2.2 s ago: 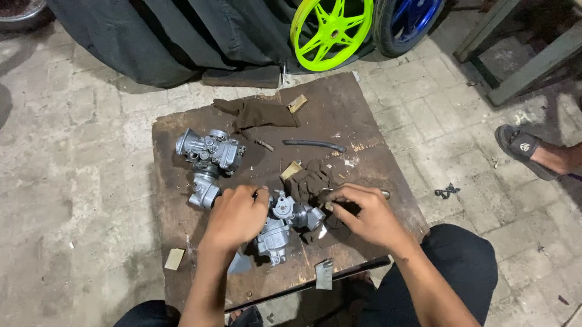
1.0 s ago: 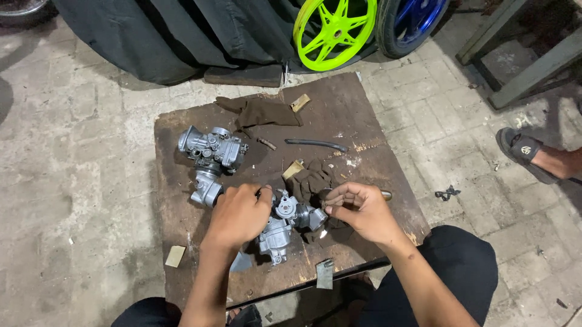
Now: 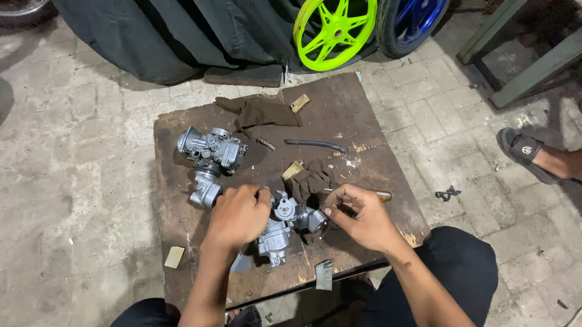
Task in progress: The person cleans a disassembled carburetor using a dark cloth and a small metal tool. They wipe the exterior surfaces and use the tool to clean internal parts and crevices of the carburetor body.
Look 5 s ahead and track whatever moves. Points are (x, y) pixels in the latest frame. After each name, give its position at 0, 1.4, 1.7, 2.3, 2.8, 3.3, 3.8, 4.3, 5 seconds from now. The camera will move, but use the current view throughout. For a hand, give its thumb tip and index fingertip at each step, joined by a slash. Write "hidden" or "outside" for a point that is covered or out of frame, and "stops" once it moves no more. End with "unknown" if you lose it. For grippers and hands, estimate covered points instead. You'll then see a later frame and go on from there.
left hand: (258, 193)/(259, 207) (256, 189)/(260, 197) (259, 190)/(258, 192) (261, 190)/(261, 197) (261, 192)/(261, 205) (265, 195)/(258, 187) (267, 195)/(259, 188) (262, 194)/(261, 209) (260, 194)/(261, 207)
right hand: (329, 211)/(325, 205) (324, 226)/(323, 220) (327, 228)/(322, 223) (325, 220)/(323, 221) (324, 214)/(314, 220) (327, 223)/(319, 222) (330, 225)/(320, 224) (329, 226)/(330, 227) (331, 227)/(327, 227)

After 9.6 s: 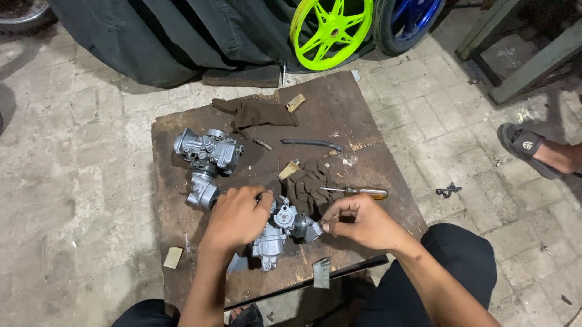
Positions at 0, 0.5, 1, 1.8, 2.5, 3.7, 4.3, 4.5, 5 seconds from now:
left hand: (260, 195)/(262, 208) (258, 197)/(261, 206) (259, 198)/(260, 200) (260, 198)/(263, 202) (263, 198)/(264, 206) (262, 197)/(261, 199) (261, 197)/(263, 209) (261, 196)/(262, 208) (269, 190)/(258, 190)
right hand: (328, 232)/(322, 226) (327, 230)/(325, 227) (326, 229)/(323, 228) (324, 219)/(324, 227) (327, 227)/(321, 222) (325, 226)/(324, 228) (324, 227)/(326, 225) (324, 228)/(326, 229) (326, 237)/(325, 238)

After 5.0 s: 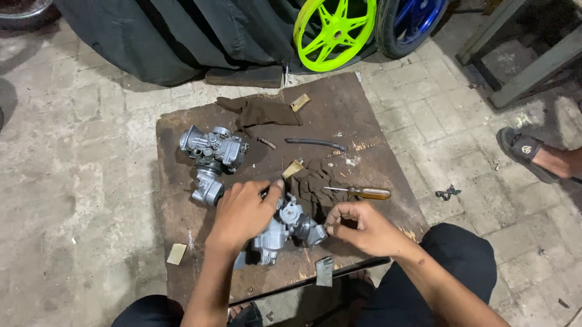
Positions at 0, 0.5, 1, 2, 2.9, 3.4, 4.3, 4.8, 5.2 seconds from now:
silver carburetor with round cap: (276, 225) (279, 211) (281, 207) (281, 209) (281, 209) (282, 207) stops
small thin metal tool: (326, 230) (327, 216) (327, 216) (326, 218) (329, 220) (326, 212) (322, 202) (332, 186) (346, 208)
left hand: (276, 185)/(264, 185) (315, 244)/(302, 207) (306, 240)/(302, 207) (307, 240)/(303, 211) (308, 240)/(304, 209) (307, 239)/(302, 208) (309, 237)/(303, 208) (310, 240)/(305, 209) (312, 236)/(309, 207)
right hand: (330, 232)/(329, 233) (331, 216)/(327, 221) (329, 217)/(329, 224) (331, 221)/(328, 223) (332, 219)/(330, 223) (333, 217)/(324, 211) (334, 206)/(337, 207) (343, 188)/(342, 198) (357, 205)/(352, 209)

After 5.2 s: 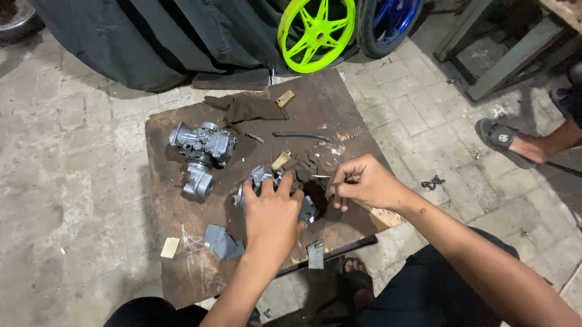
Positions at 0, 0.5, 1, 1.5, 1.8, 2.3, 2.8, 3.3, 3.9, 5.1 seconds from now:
small thin metal tool: (329, 196) (330, 184) (316, 194) (317, 200) (315, 199) (316, 197) (314, 202) (317, 204) (313, 202) (314, 199)
right hand: (339, 192)/(335, 196) (337, 182)/(334, 181) (323, 191)/(318, 190) (329, 202)/(318, 196) (323, 201)/(319, 196) (324, 198)/(313, 193) (322, 206)/(315, 201) (321, 206)/(319, 203) (321, 205)/(315, 204) (319, 199)/(318, 204)

